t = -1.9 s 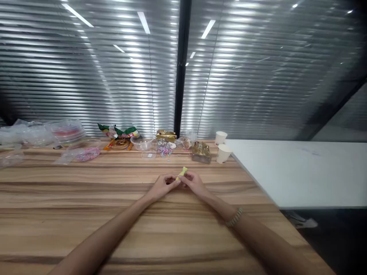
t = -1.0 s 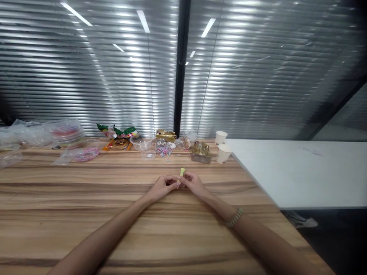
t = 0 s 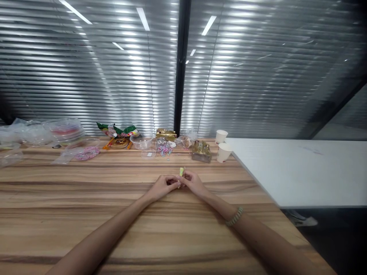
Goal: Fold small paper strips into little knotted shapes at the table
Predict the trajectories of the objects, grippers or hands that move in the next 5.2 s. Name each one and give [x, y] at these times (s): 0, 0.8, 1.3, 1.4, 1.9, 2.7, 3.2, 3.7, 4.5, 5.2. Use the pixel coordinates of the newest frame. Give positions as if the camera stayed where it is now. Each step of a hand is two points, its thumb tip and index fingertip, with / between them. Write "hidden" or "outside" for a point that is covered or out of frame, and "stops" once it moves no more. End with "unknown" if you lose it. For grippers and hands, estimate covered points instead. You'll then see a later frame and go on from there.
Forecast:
right hand: [178, 177]/[182, 181] [178, 177]/[181, 182] [178, 177]/[182, 182] [178, 177]/[182, 182] [178, 177]/[181, 182] [178, 177]/[180, 181] [180, 176]/[181, 179] [183, 171]/[182, 180] [181, 175]/[182, 180] [180, 176]/[178, 182]

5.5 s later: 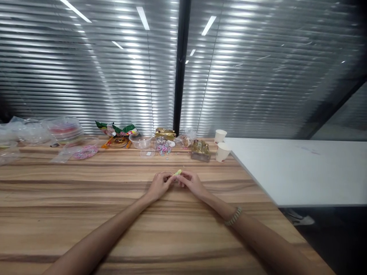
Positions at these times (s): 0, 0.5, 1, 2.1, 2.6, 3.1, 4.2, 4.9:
left hand: [177, 177]/[177, 183] [178, 178]/[178, 186] [181, 183]/[180, 190] [180, 185]/[182, 189] [180, 184]/[182, 189] [180, 184]/[183, 189] [179, 189]/[176, 197] [179, 182]/[177, 191]

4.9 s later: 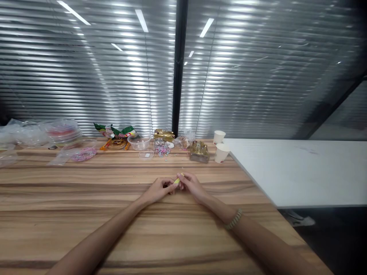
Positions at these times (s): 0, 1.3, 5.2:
left hand: [178, 184]/[176, 193] [176, 182]/[176, 179] unknown

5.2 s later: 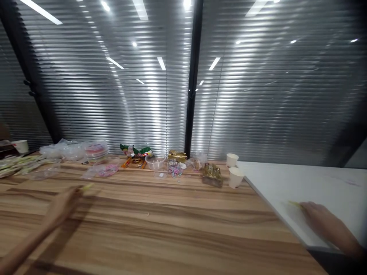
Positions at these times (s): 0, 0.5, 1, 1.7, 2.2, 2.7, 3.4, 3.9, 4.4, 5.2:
yellow folded paper strip: hidden [225, 192] [203, 186] [201, 188] [200, 189] [200, 188] [202, 185] stops
clear plastic dish: [104, 170] [104, 170] [104, 170] [104, 170] [108, 172] [131, 174] [175, 179] [142, 170] [108, 171] [108, 171]
pile of small pink and purple pieces: [105, 172] [105, 172] [105, 172] [105, 172] [104, 174] [130, 178] [176, 186] stops

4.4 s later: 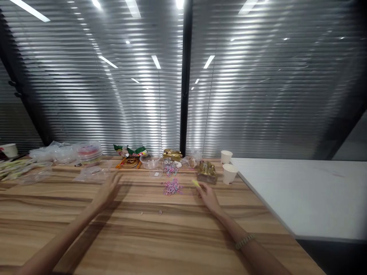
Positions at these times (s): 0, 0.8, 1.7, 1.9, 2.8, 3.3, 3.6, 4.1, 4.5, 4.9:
yellow folded paper strip: [197, 184] [198, 182] [188, 198] [191, 196] [189, 202] [191, 200] [191, 200] [190, 192] [186, 194] [180, 201]
thin pink tie strip: hidden [169, 190] [178, 203] [178, 201] [180, 204] [182, 206] [182, 207] [180, 208] [174, 203] [174, 205]
right hand: [197, 185]/[195, 183] [198, 185]/[196, 180] [180, 201]/[184, 205] [185, 196]/[188, 202] [180, 206]/[180, 206] [185, 200]/[185, 203] [185, 201]/[184, 204] [182, 202]/[185, 194] [187, 195]/[185, 202] [182, 201]/[179, 210]

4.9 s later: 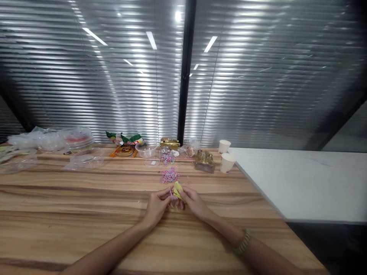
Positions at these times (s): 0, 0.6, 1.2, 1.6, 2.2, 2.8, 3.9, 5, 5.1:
yellow folded paper strip: [178, 190] [177, 190] [176, 192] [175, 194] [177, 190] [174, 196] [179, 187] [176, 194] [176, 194]
left hand: [176, 197]/[176, 186] [173, 190]/[170, 183] [174, 191]/[172, 184] [177, 196]/[175, 187] [176, 195]/[174, 184] [179, 200]/[179, 189] [178, 195]/[178, 203] [174, 190]/[175, 194] [173, 189]/[175, 193]
right hand: [180, 191]/[176, 199] [181, 189]/[174, 194] [176, 197]/[170, 193] [178, 197]/[172, 197] [180, 194]/[175, 194] [181, 202]/[174, 200] [183, 188]/[183, 197] [181, 197]/[178, 200] [181, 198]/[178, 200]

